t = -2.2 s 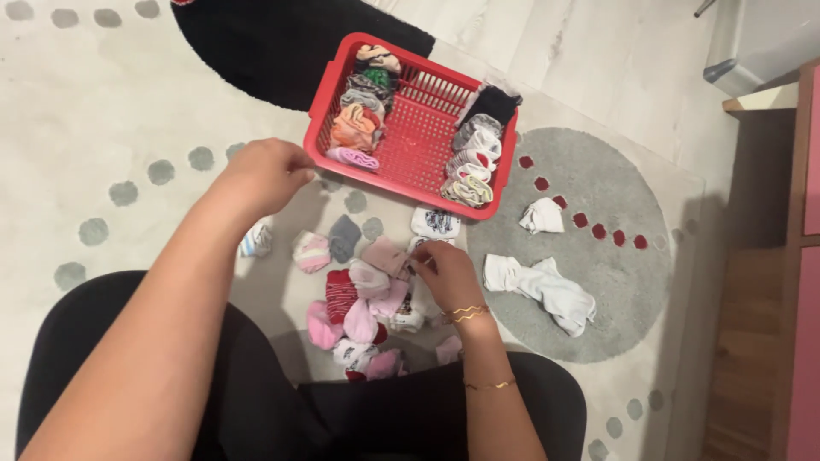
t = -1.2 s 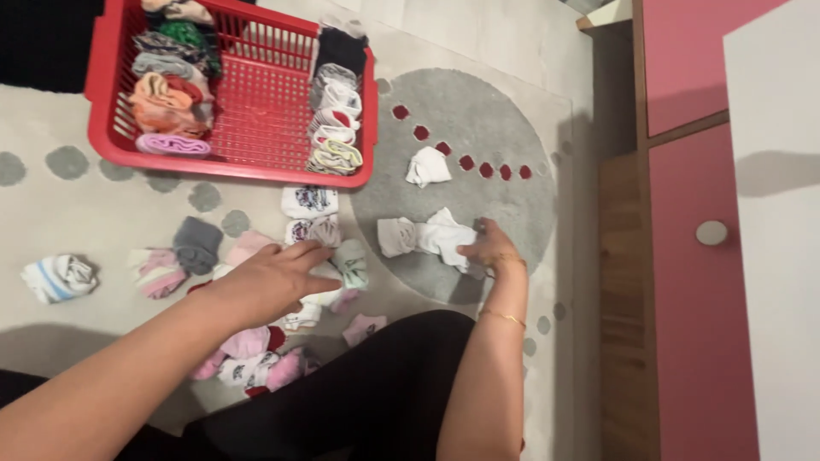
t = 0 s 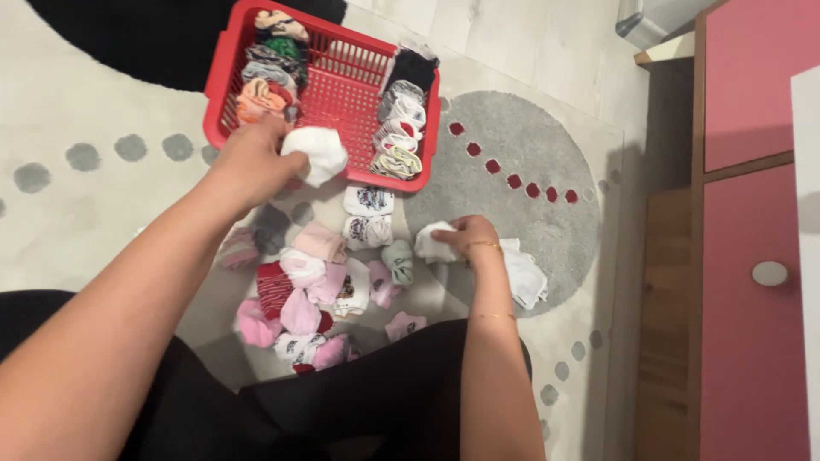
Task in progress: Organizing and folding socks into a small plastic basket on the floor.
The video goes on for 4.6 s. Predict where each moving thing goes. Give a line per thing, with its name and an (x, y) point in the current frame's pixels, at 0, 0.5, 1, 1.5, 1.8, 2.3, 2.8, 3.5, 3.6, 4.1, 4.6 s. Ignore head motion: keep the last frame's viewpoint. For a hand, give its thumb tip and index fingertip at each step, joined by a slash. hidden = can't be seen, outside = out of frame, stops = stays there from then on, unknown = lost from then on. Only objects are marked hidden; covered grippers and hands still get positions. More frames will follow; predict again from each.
white and pale pink socks: (302, 266) (302, 266) (302, 266) (302, 266) (302, 266) (302, 266) (302, 266) (302, 266) (300, 260) (349, 235) (374, 240)
white socks with navy print: (369, 200) (380, 213) (469, 204) (459, 227) (435, 242) (410, 236) (400, 215) (256, 71) (263, 68) (343, 183) (361, 213)
white socks with dark pattern: (368, 232) (368, 232) (378, 248) (375, 219) (367, 200) (377, 206) (382, 199) (364, 182) (361, 180) (348, 167) (361, 199)
cream white socks: (315, 154) (306, 181) (310, 224) stops
left hand: (303, 169)/(300, 155) (296, 181)/(293, 163) (352, 239)/(362, 230) (363, 233)/(358, 209) (368, 213)/(351, 191) (382, 226)/(375, 216) (389, 214)/(404, 197) (253, 47)/(273, 48) (265, 59)/(276, 52) (343, 212)/(344, 169) (361, 254)/(367, 196)
right hand: (436, 230)/(454, 222) (388, 220)/(395, 221) (483, 214)/(476, 206) (461, 228)/(440, 201) (427, 257)/(426, 224) (394, 222)/(404, 212) (426, 177)/(428, 164) (311, 292)/(305, 260) (310, 279)/(304, 248) (376, 230)/(361, 213) (381, 254)/(397, 174)

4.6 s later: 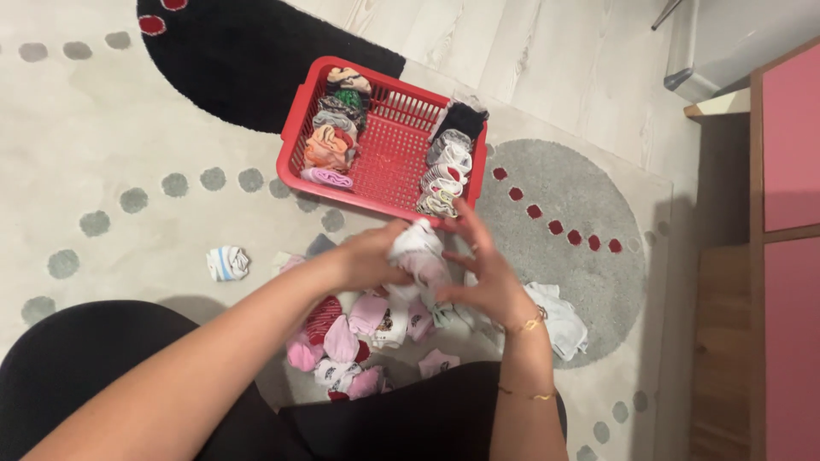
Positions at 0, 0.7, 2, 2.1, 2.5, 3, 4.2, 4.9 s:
dusty pink socks: (363, 275) (363, 275) (363, 275) (363, 275) (363, 275) (363, 275) (430, 273) (476, 232)
white and pale pink socks: (425, 269) (418, 144) (402, 168) (402, 168) (402, 168) (402, 168) (402, 168) (418, 168)
white socks with navy print: (416, 243) hidden (419, 129) stops
white socks with dark pattern: (416, 230) hidden (428, 115) stops
white socks with brown print: (391, 323) (391, 323) (452, 217) (431, 212) (339, 136) (287, 103) (434, 253) (483, 211)
left hand: (413, 282)/(421, 228) (356, 220)/(358, 211) (425, 261)/(433, 230) (434, 238)/(445, 216) (340, 119)/(344, 108) (275, 65)/(295, 75) (417, 303)/(441, 266) (399, 176)/(406, 161)
right hand: (433, 283)/(452, 210) (423, 145)/(422, 114) (454, 239)/(457, 222) (429, 242)/(429, 229) (332, 370)/(328, 368) (385, 277)/(394, 267) (420, 296)/(425, 237) (476, 245)/(494, 212)

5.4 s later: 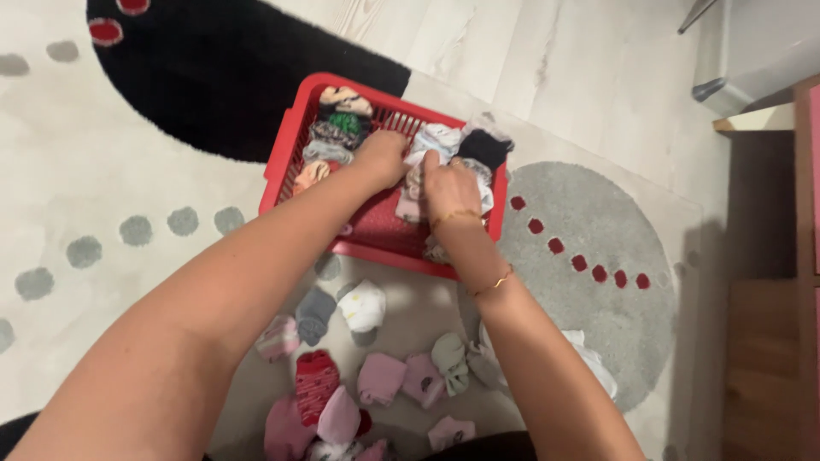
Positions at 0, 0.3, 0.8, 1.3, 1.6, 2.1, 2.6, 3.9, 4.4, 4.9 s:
pink and cream striped socks: (277, 337) (277, 337) (277, 337) (277, 337) (277, 337) (312, 312) (351, 284) (418, 201) (418, 211) (417, 222)
gray socks: (315, 314) (315, 314) (313, 311) (347, 284) (318, 293) (278, 305) (310, 382) (419, 240) (407, 235) (403, 259)
cream white socks: (363, 306) (363, 306) (351, 306) (340, 306) (337, 311) (331, 322) (323, 337) (418, 219) (414, 229) (410, 239)
left hand: (408, 170)/(405, 161) (402, 167)/(404, 156) (315, 166)/(329, 162) (215, 138)/(228, 128) (206, 123)/(217, 120) (188, 96)/(201, 96) (358, 298)/(355, 272) (399, 165)/(409, 196) (419, 170)/(439, 188) (408, 180)/(407, 179)
right hand: (434, 183)/(433, 173) (440, 172)/(444, 164) (344, 300)/(319, 276) (380, 273)/(367, 251) (359, 283)/(344, 272) (304, 306)/(317, 275) (353, 358)/(351, 305) (430, 243)/(436, 189) (428, 216)/(420, 196) (405, 362)/(394, 334)

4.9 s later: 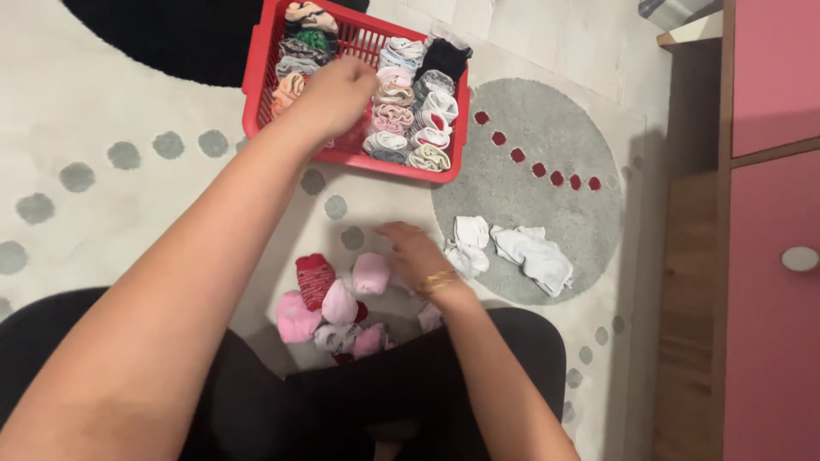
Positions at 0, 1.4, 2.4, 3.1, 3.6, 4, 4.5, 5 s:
white socks with blue stripe: (177, 218) (177, 218) (177, 218) (336, 185) (410, 164) (417, 172) (409, 164) (337, 105)
pale pink socks: (340, 302) (340, 302) (340, 302) (340, 302) (340, 302) (340, 302) (340, 302) (363, 260)
pink rolled socks: (372, 273) (386, 161) hidden (351, 39) stops
pink socks with dark motif: hidden (396, 191) hidden (346, 59) stops
left hand: (374, 78)/(373, 81) (397, 196)/(392, 162) (89, 10)/(93, 5) (339, 167)/(324, 165) (403, 182)/(412, 154) (408, 183)/(409, 161) (394, 167)/(396, 146) (335, 113)/(343, 92)
right hand: (388, 257)/(375, 234) (403, 183)/(408, 185) (345, 11)/(353, 2) (334, 201)/(353, 179) (412, 188)/(435, 172) (428, 181)/(444, 177) (439, 168)/(438, 164) (363, 286)/(365, 259)

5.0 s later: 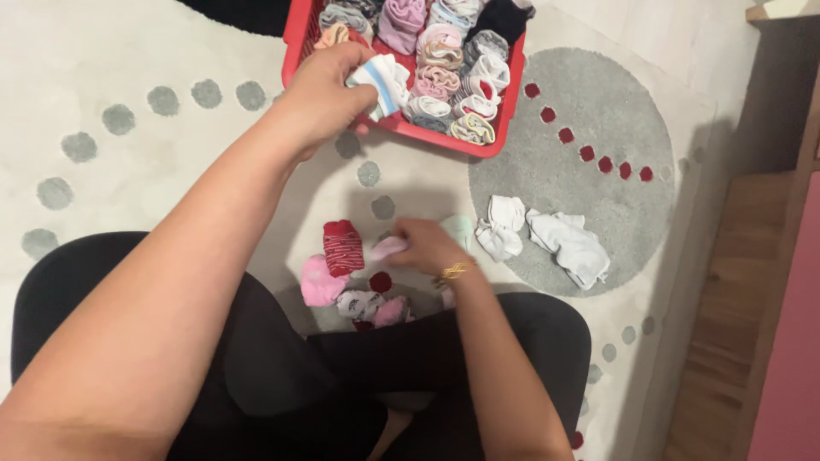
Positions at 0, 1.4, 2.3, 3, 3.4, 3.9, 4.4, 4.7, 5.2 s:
white socks with blue stripe: (381, 85) outside (312, 9) (344, 83) (370, 105) (376, 128) (381, 147) (389, 176) (422, 201)
red striped socks: (342, 247) (389, 42) (394, 54) stops
mint green socks: (457, 232) (457, 232) (456, 134) (412, 61) (416, 71) (287, 48) (445, 145) (459, 160) (466, 154)
left hand: (378, 93)/(389, 71) outside (297, 4)/(323, 0) (347, 23)/(368, 32) (403, 84)/(396, 48) (301, 6)/(327, 21) (402, 99)/(412, 107) (427, 121)/(440, 134) (471, 190)/(475, 161)
right hand: (385, 273)/(390, 245) (397, 38)/outside (438, 162)/(465, 134) (416, 78)/(425, 59) (441, 89)/(442, 75) (571, 142)/(555, 119) (481, 171)/(481, 163) (549, 163)/(526, 158) (477, 169)/(482, 152)

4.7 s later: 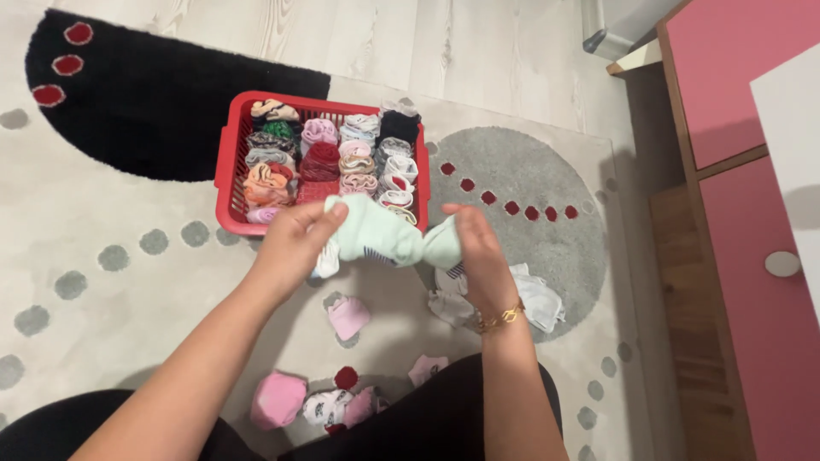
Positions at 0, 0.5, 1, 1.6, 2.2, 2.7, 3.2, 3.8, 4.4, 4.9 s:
white socks with blue stripe: (325, 261) (361, 275) (341, 263) (345, 279) hidden hidden (355, 292) (342, 291) (270, 234) (267, 177)
mint green socks: (381, 233) (386, 226) (360, 219) (393, 242) (388, 219) (385, 223) (412, 254) (373, 251) (317, 201) (306, 179)
left hand: (342, 210)/(359, 217) (394, 255)/(392, 230) (351, 225)/(359, 213) (369, 236)/(380, 222) (389, 271)/(387, 252) (389, 276)/(392, 242) (376, 255)/(396, 235) (378, 258)/(366, 241) (271, 177)/(261, 176) (245, 166)/(258, 150)
right hand: (456, 216)/(439, 217) (397, 236)/(399, 221) (516, 212)/(508, 207) (426, 238)/(414, 213) (409, 230)/(398, 211) (400, 240)/(401, 209) (431, 225)/(404, 227) (383, 261)/(384, 241) (336, 206)/(334, 180) (333, 184)/(307, 150)

